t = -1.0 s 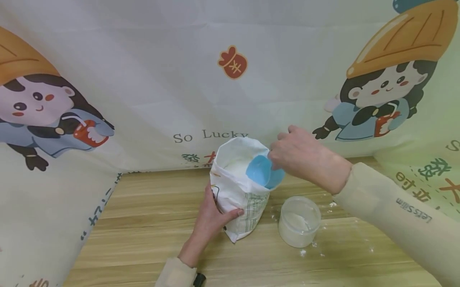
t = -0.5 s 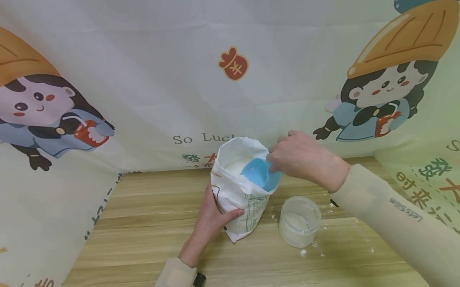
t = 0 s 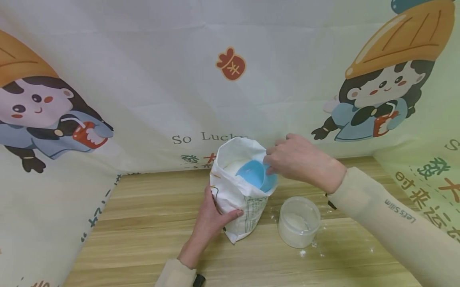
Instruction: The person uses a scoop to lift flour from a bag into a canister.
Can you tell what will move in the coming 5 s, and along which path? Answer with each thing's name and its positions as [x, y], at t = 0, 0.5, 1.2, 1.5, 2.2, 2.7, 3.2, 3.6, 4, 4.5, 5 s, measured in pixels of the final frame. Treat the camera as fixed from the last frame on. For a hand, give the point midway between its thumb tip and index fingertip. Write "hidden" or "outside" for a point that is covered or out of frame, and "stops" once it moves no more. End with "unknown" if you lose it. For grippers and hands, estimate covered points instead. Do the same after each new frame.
blue plastic scoop: [257, 175] [254, 174] [251, 171] [251, 170] [252, 168] [254, 166] [255, 165] [256, 164] [256, 163] [258, 162] [262, 161]
right hand: [262, 171] [258, 172] [257, 172] [258, 171] [261, 168] [264, 165] [271, 168] [270, 168] [271, 169] [273, 170] [277, 168]

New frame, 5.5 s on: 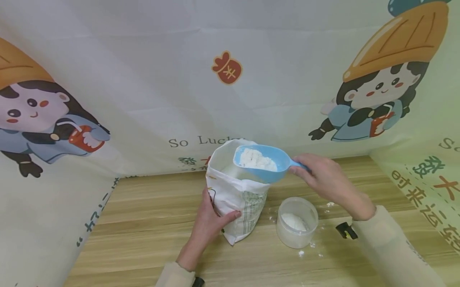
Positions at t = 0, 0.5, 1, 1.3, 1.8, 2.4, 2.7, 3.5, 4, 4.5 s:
blue plastic scoop: [265, 162] [274, 161] [284, 162] [290, 166] [300, 173] [314, 181] [321, 187] [329, 199] [329, 205] [330, 207]
right hand: [281, 168] [289, 169] [299, 170] [304, 172] [313, 177] [326, 184] [333, 189] [341, 200] stops

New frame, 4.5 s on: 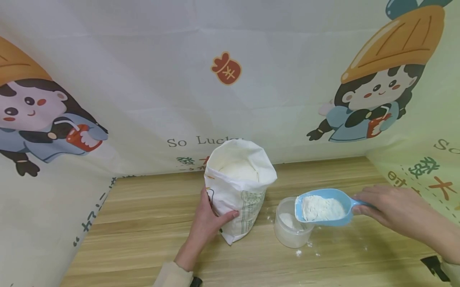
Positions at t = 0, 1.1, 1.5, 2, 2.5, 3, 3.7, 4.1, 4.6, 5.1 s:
blue plastic scoop: [328, 206] [329, 206] [328, 206] [327, 206] [326, 205] [324, 204] [320, 204] stops
right hand: [339, 203] [339, 204] [337, 202] [335, 202] [335, 202] [332, 201] [323, 198] [322, 198] stops

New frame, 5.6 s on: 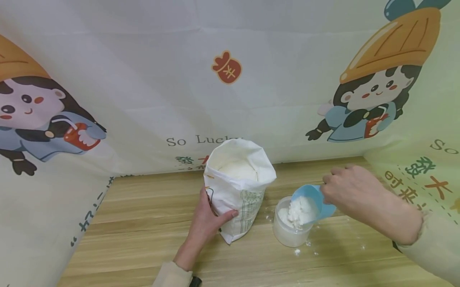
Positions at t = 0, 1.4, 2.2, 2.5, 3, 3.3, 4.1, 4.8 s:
blue plastic scoop: [313, 203] [319, 202] [318, 179] [308, 171] [295, 164] [285, 160] [269, 164] [262, 165]
right hand: [318, 194] [329, 198] [332, 183] [323, 176] [309, 169] [300, 164] [285, 163] [274, 160]

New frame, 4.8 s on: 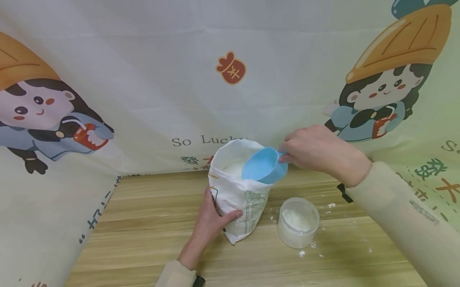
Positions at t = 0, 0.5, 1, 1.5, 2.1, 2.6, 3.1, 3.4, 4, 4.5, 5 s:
blue plastic scoop: [267, 166] [261, 171] [257, 175] [254, 176] [250, 174] [249, 172] [248, 172] [248, 171] [248, 169] [249, 166] [251, 165]
right hand: [278, 161] [267, 165] [265, 170] [260, 173] [257, 175] [258, 176] [257, 177] [257, 176] [260, 176] [262, 171] [267, 172]

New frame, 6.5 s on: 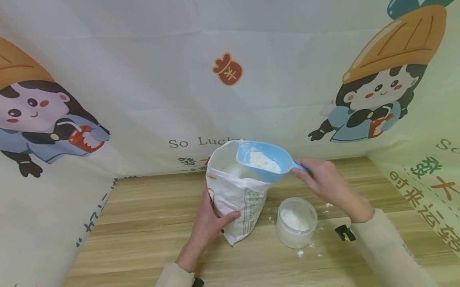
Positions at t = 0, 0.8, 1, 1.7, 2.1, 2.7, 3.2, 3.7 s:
blue plastic scoop: [267, 160] [289, 169] [295, 172] [309, 182] [317, 189] [327, 200] [328, 208] [327, 209]
right hand: [282, 170] [300, 177] [307, 179] [321, 187] [328, 192] [338, 201] [340, 207] [340, 206]

